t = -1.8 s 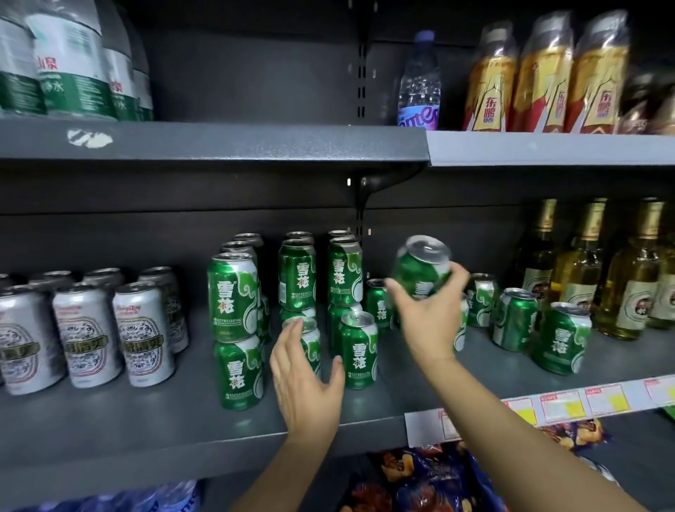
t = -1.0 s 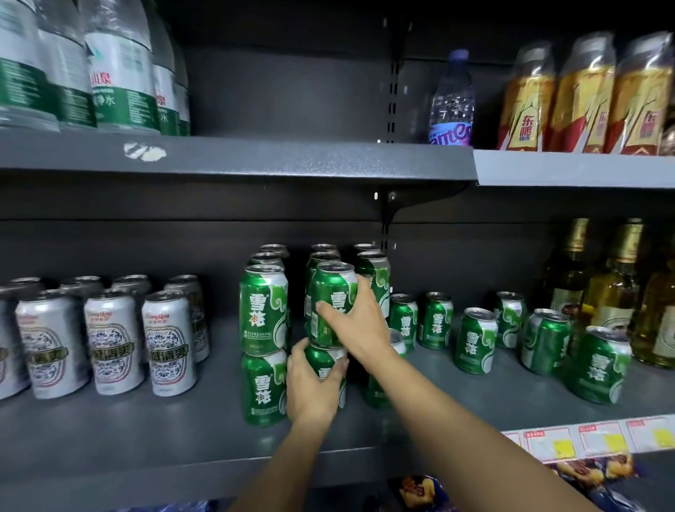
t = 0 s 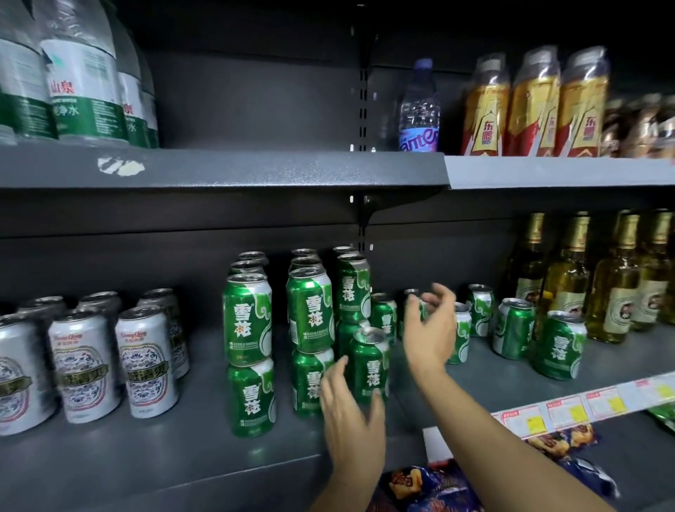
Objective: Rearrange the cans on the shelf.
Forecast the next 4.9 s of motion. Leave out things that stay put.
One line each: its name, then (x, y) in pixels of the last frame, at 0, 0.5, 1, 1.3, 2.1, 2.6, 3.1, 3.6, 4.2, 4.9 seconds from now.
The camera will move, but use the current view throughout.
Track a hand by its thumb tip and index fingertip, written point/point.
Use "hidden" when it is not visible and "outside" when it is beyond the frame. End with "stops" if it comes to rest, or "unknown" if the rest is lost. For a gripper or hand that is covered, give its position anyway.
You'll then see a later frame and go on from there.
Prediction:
green Snow beer can: (459, 334) (453, 330) (447, 333) (406, 284) (367, 303) stops
green Snow beer can: (559, 344) (559, 344) (559, 344) (559, 344) (559, 344) (559, 344) (559, 344) (559, 344) (508, 332) (417, 346)
left hand: (375, 389)/(350, 351) (394, 359)/(343, 336) (385, 360)/(342, 341) (385, 361)/(342, 341) (389, 367)/(354, 342) (336, 320)/(284, 302) (331, 334)/(284, 312) (442, 380)/(429, 345) (483, 376)/(459, 336) (437, 362)/(397, 337)
right hand: (414, 295)/(431, 285) (445, 329)/(482, 316) (440, 343)/(463, 331) (392, 295)/(413, 282) (361, 316)/(369, 292) (360, 317)/(374, 289) (376, 308)/(379, 296) (505, 325)/(530, 318) (493, 345)/(517, 312) (443, 306)/(444, 298)

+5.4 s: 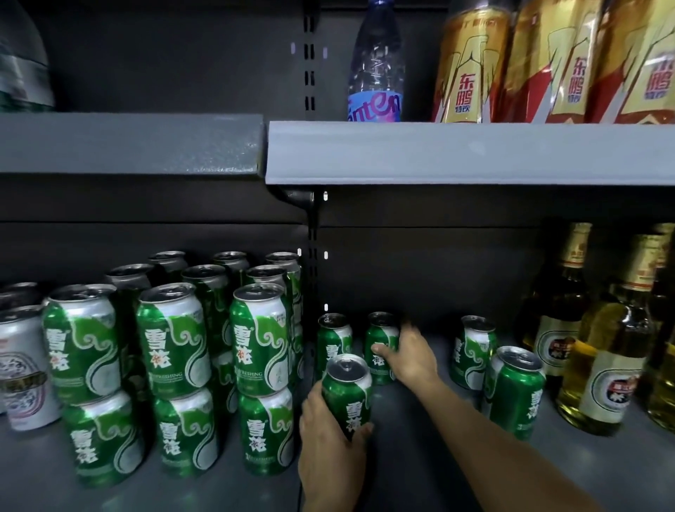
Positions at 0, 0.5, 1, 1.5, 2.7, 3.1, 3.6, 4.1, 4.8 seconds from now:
green Snow beer can: (347, 396) (345, 395) (337, 387) (338, 373) (341, 366) (341, 368) (340, 366) (341, 368) (336, 358)
green Snow beer can: (514, 391) (514, 391) (514, 391) (514, 391) (393, 372) stops
green Snow beer can: (474, 352) (474, 352) (474, 352) (474, 352) (474, 352) (474, 352) (476, 348) (470, 372) (339, 408)
left hand: (371, 423)/(321, 372) (361, 425)/(323, 379) (332, 427)/(313, 361) (355, 397)/(324, 361) (354, 386)/(347, 336) (354, 380)/(347, 331) (349, 412)/(349, 357) (349, 375)/(343, 322) (355, 437)/(312, 373)
right hand: (372, 344)/(400, 317) (334, 388)/(343, 350) (322, 409)/(341, 361) (332, 390)/(351, 347) (366, 380)/(408, 353) (376, 382)/(407, 354) (458, 353)/(511, 337) (445, 387)/(484, 357) (335, 452)/(347, 387)

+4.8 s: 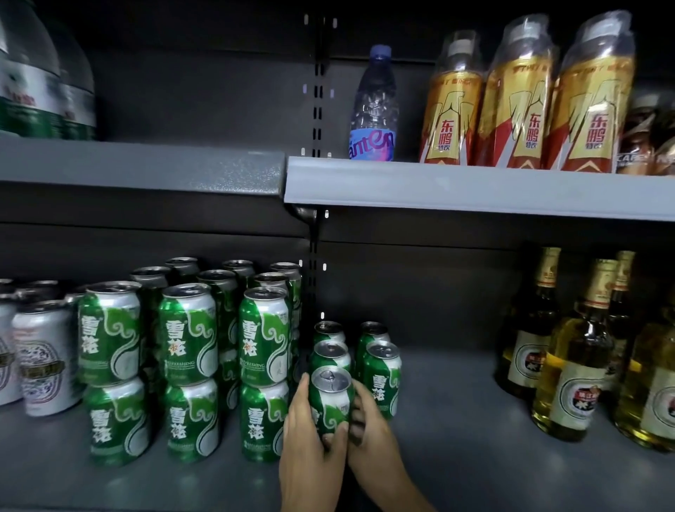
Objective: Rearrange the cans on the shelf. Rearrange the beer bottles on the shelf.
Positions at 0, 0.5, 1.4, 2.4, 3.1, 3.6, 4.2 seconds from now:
green Snow beer can: (381, 378) (381, 378) (398, 360) (333, 296) (332, 285) stops
green Snow beer can: (372, 337) (372, 337) (372, 337) (372, 337) (381, 326) (328, 310) (330, 316)
left hand: (344, 430)/(308, 370) (337, 433)/(312, 377) (337, 425)/(344, 377) (341, 394)/(338, 382) (342, 405)/(339, 376) (340, 409)/(336, 378) (341, 417)/(334, 378)
right hand: (326, 444)/(339, 386) (326, 443)/(337, 392) (384, 374)/(416, 340) (317, 303)/(348, 283) (373, 343)/(401, 332) (321, 316)/(350, 304) (319, 319)/(346, 318)

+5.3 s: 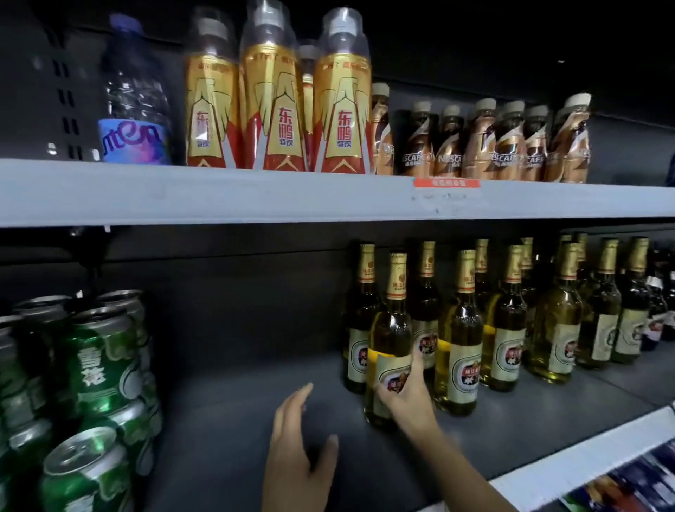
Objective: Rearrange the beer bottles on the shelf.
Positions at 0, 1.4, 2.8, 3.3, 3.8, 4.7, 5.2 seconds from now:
gold-foil glass beer bottle: (389, 354) (255, 342) (255, 341) (258, 341) (260, 341) (269, 345) (257, 322)
gold-foil glass beer bottle: (362, 325) (364, 325) (318, 333) stops
gold-foil glass beer bottle: (460, 343) (460, 343) (458, 342) (416, 343) (377, 325) (379, 318) (379, 318)
gold-foil glass beer bottle: (505, 327) (505, 327) (505, 327) (505, 327) (505, 327) (504, 323) (442, 352)
left hand: (334, 439)/(324, 387) (275, 364)/(249, 344) (267, 360)/(226, 353) (261, 381)/(224, 357) (274, 414)/(246, 377) (292, 400)/(260, 371) (396, 430)/(384, 377)
right hand: (369, 388)/(409, 341) (354, 351)/(392, 323) (438, 358)/(488, 331) (396, 377)/(427, 343) (363, 357)/(387, 332) (480, 322)/(537, 311) (412, 370)/(452, 331)

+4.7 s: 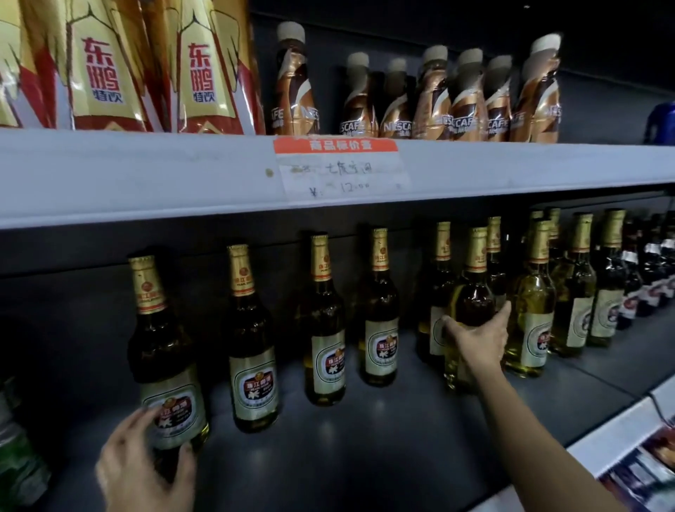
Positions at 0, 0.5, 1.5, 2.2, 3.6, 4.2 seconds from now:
gold-foil glass beer bottle: (167, 380) (136, 356) stops
gold-foil glass beer bottle: (470, 317) (394, 362) (184, 398) (168, 396) (154, 413) (154, 413)
gold-foil glass beer bottle: (532, 306) (532, 306) (532, 306) (532, 306) (330, 365) (261, 375)
left hand: (198, 449)/(168, 407) (334, 472)/(315, 409) (177, 474)/(150, 420) (169, 475)/(113, 438) (361, 457)/(294, 395) (279, 443)/(233, 392)
right hand: (443, 319)/(506, 302) (357, 392)/(406, 337) (116, 492)/(196, 383) (294, 392)/(313, 357) (291, 412)/(336, 355) (263, 451)/(272, 401)

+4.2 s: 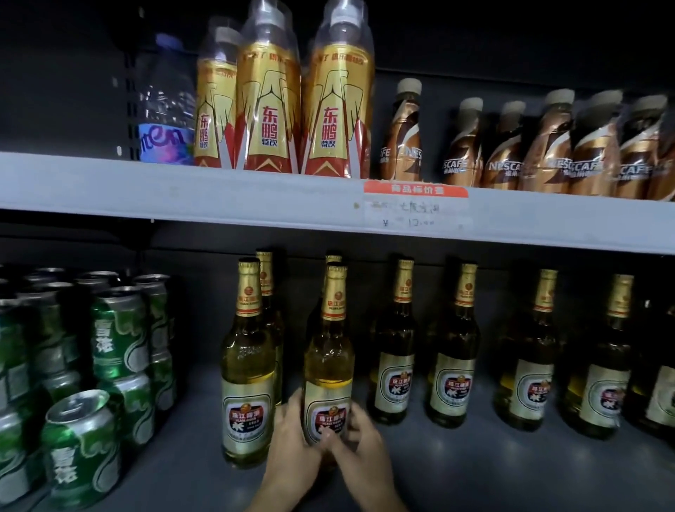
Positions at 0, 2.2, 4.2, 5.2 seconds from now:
gold-foil glass beer bottle: hidden outside (381, 369) (381, 369)
gold-foil glass beer bottle: outside outside outside (545, 375)
left hand: (333, 436)/(305, 379) (465, 457)/(429, 413) (585, 439)/(556, 403) (577, 451)/(509, 389)
right hand: (318, 437)/(334, 398) outside outside (532, 392)/(570, 369)

